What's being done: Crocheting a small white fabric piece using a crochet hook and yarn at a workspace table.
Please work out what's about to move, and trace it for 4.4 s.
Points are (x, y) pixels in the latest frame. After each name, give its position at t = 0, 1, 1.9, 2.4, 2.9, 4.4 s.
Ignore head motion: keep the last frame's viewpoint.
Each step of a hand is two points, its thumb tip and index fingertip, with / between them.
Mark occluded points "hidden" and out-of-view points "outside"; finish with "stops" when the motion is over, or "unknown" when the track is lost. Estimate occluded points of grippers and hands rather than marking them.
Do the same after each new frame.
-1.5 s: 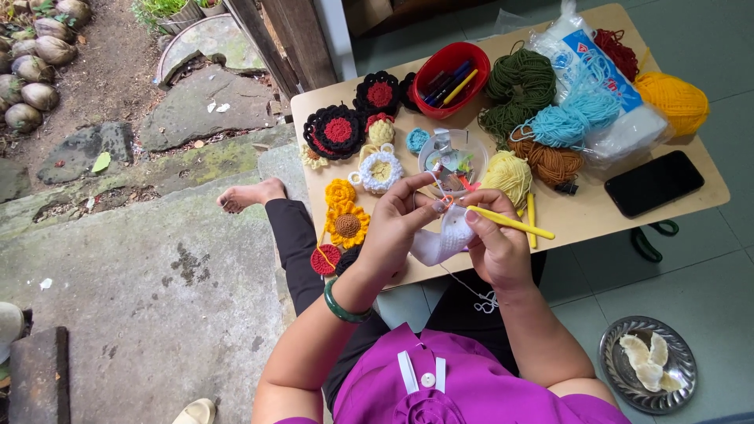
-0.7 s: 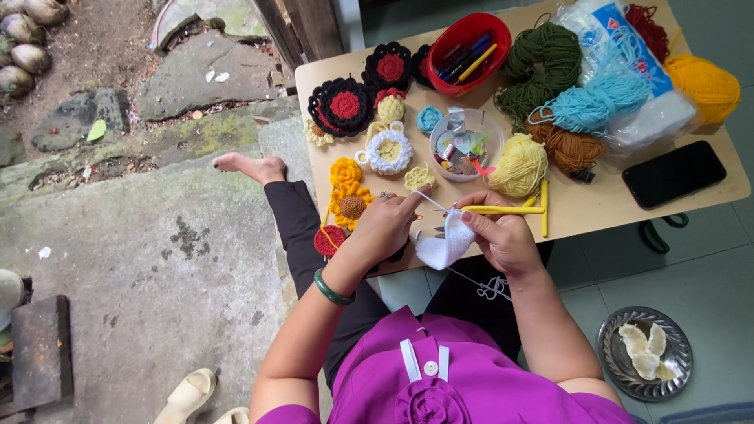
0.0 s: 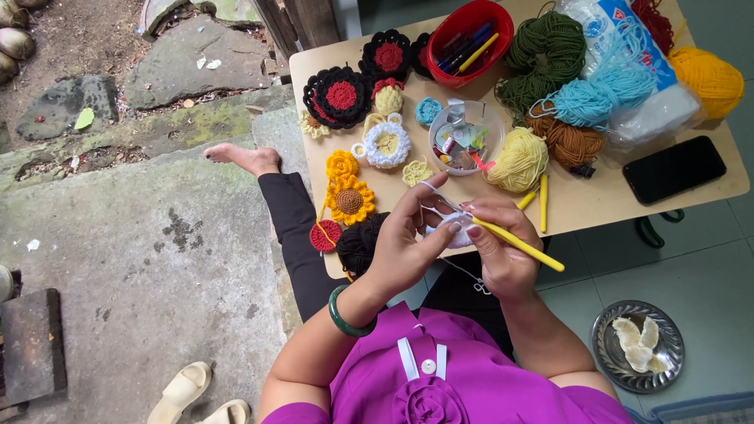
yellow crochet hook: (509, 238) (522, 233) (560, 255) (564, 293) (532, 313) (548, 297)
white crocheted piece: (454, 231) (457, 252) (458, 264) (458, 261) (449, 253) (450, 246)
left hand: (458, 229)/(445, 175) (460, 239)/(458, 188) (460, 249)/(457, 203) (457, 253)/(458, 214) (460, 250)/(456, 212) (473, 257)/(459, 231)
right hand: (472, 225)/(473, 213) (497, 236)/(495, 228) (514, 260)/(508, 251) (510, 285)/(508, 270) (482, 283)/(495, 274) (509, 276)/(524, 275)

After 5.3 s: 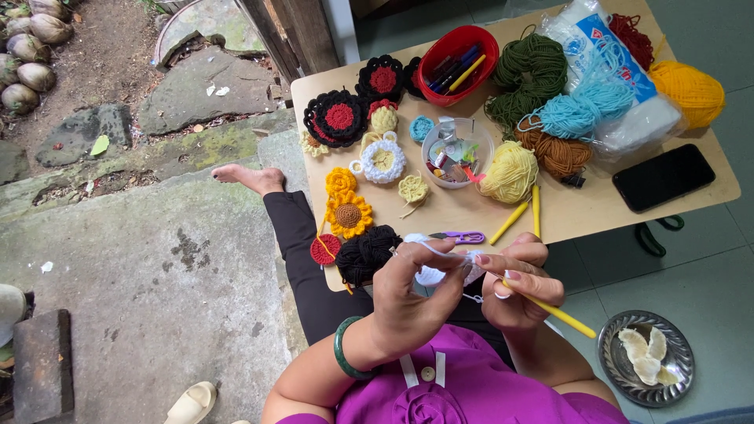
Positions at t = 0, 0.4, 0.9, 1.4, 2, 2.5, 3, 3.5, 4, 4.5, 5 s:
yellow crochet hook: (542, 304) (536, 314) (531, 311) (530, 312) (520, 311) (537, 304) (544, 274) (533, 249) (536, 253) (528, 231) (536, 247)
white crocheted piece: (441, 261) (432, 249) (438, 261) (440, 251) (458, 248) (455, 248) (453, 258) (450, 271) (436, 270) (428, 267) (453, 258)
left hand: (465, 267)/(449, 249) (457, 263)/(461, 257) (468, 271)/(445, 244) (464, 265)/(445, 251) (473, 270)/(442, 223) (458, 255)/(439, 200) (448, 244)/(444, 206) (465, 264)/(466, 205) (452, 272)/(477, 211) (440, 269)/(477, 215) (468, 259)/(471, 200)
right hand: (496, 285)/(515, 284) (494, 289)/(509, 288) (494, 287)/(508, 288) (492, 284)/(507, 284) (482, 275)/(492, 271) (481, 279)/(487, 272) (503, 268)/(498, 254) (507, 255)/(502, 251) (501, 260)/(496, 256) (506, 242)/(494, 239) (500, 250)/(494, 244)

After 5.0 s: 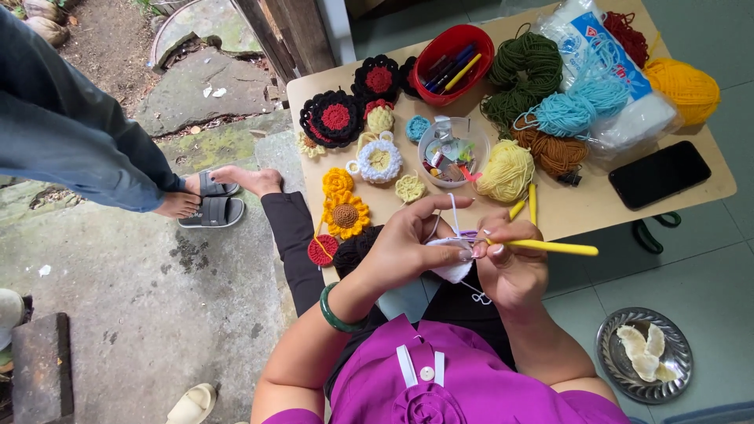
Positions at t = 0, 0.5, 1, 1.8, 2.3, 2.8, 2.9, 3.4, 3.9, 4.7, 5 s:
yellow crochet hook: (534, 245) (505, 248) (478, 287) (469, 216) (394, 154) (274, 147) (266, 149) (268, 144) (325, 175) (377, 163) (382, 158)
white crocheted piece: (451, 257) (447, 229) (434, 216) (429, 222) (396, 193) (361, 176) (352, 176) (359, 182) (344, 209) (389, 226) (389, 210)
left hand: (466, 258)/(468, 198) (459, 225)/(452, 192) (436, 232)/(435, 199) (420, 205)/(424, 203) (362, 168)/(357, 180) (315, 165)/(313, 167) (305, 166)/(305, 167) (309, 164)/(308, 162) (333, 182)/(335, 179) (366, 202)/(373, 189) (372, 202)/(377, 192)
right hand: (497, 248)/(492, 243) (493, 252)/(476, 244) (459, 299)/(451, 269) (444, 211)/(435, 177) (415, 204)/(422, 205) (400, 190)/(402, 184) (394, 199)/(390, 199) (397, 205)/(428, 172) (365, 229)/(376, 171) (374, 199)/(382, 194) (377, 199)/(381, 195)

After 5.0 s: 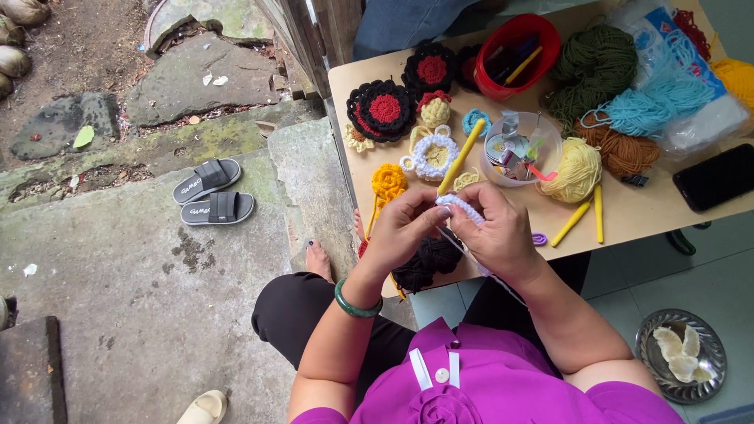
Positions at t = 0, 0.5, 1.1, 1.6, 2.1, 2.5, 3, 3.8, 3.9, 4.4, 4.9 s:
yellow crochet hook: (459, 161) (386, 133) (373, 135) (379, 132) (392, 131) (399, 131) (481, 199) (521, 224) (520, 226) (511, 231) (521, 213)
white crocheted piece: (465, 218) (446, 193) (451, 176) (452, 181) (449, 192) (448, 207) (430, 264) (446, 239) (446, 238) (437, 238) (440, 244)
left hand: (447, 209)/(450, 197) (396, 177)/(407, 181) (391, 169)/(400, 177) (395, 171)/(403, 173) (400, 172)/(405, 178) (409, 183)/(413, 185) (450, 231)/(445, 232) (473, 231)/(465, 170) (473, 230)/(460, 166) (458, 227)/(444, 165) (449, 224)/(445, 159)
right hand: (453, 206)/(457, 201) (460, 214)/(463, 209) (504, 187)/(502, 185) (492, 200)/(490, 195) (474, 211)/(469, 208) (462, 244)/(463, 249) (451, 221)/(440, 192) (484, 228)/(481, 212) (482, 229)/(479, 212) (468, 229)/(461, 217) (492, 219)/(480, 214)

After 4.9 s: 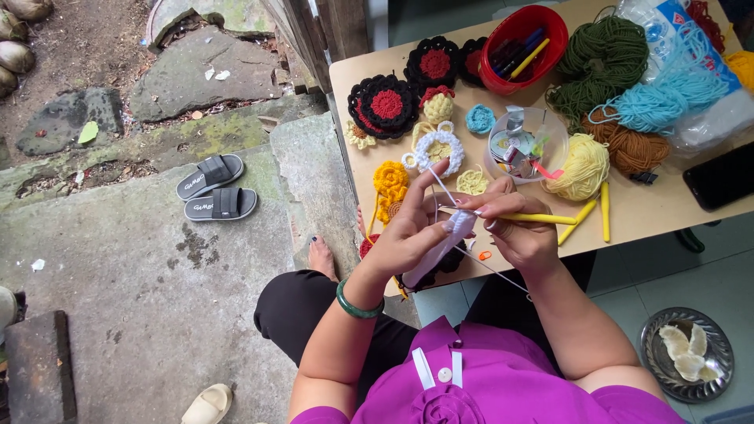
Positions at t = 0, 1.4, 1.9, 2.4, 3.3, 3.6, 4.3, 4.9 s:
yellow crochet hook: (521, 217) (515, 211) (515, 209) (511, 225) (501, 263) (517, 255) (539, 256) (546, 244)
white crocheted piece: (438, 247) (432, 262) (429, 262) (430, 260) (449, 264) (426, 273) (420, 276) (413, 275)
left hand: (448, 226)/(444, 160) (458, 232)/(445, 166) (457, 221)/(439, 162) (449, 222)/(437, 165) (463, 225)/(440, 173) (460, 234)/(456, 179) (459, 242)/(458, 177) (455, 249)/(465, 187)
right hand: (491, 223)/(479, 217) (489, 219)/(480, 214) (493, 215)/(483, 211) (480, 228)/(478, 218) (470, 240)/(487, 239) (486, 245)/(489, 241) (508, 251)/(505, 247) (520, 245)/(513, 239)

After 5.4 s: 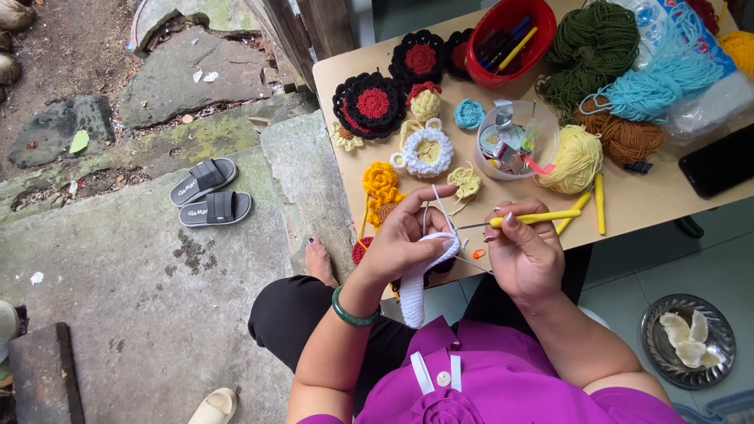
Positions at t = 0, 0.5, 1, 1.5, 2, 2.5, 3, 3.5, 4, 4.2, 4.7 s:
yellow crochet hook: (527, 219) (477, 279) (463, 254) (502, 220) (487, 211) (482, 209) (485, 209) (490, 212) (500, 217) (505, 233) (459, 261)
white crocheted piece: (418, 276) (429, 259) (440, 254) (432, 265) (436, 259) (440, 252) (442, 253) (439, 264) (438, 263) (438, 263) (445, 258)
left hand: (451, 247)/(452, 187) (450, 233)/(442, 179) (443, 223)/(433, 176) (450, 225)/(437, 175) (451, 227)/(433, 176) (452, 230)/(437, 175) (453, 229)/(439, 174) (455, 229)/(441, 174) (454, 228)/(433, 171) (454, 228)/(429, 168) (445, 226)/(421, 169)
right hand: (507, 220)/(509, 217) (455, 272)/(466, 258) (456, 243)/(458, 242) (482, 222)/(492, 220) (486, 211)/(484, 206) (486, 206)/(482, 202) (485, 206)/(481, 203) (488, 212)/(486, 208) (489, 223)/(494, 215) (481, 233)/(496, 228) (450, 258)/(451, 252)

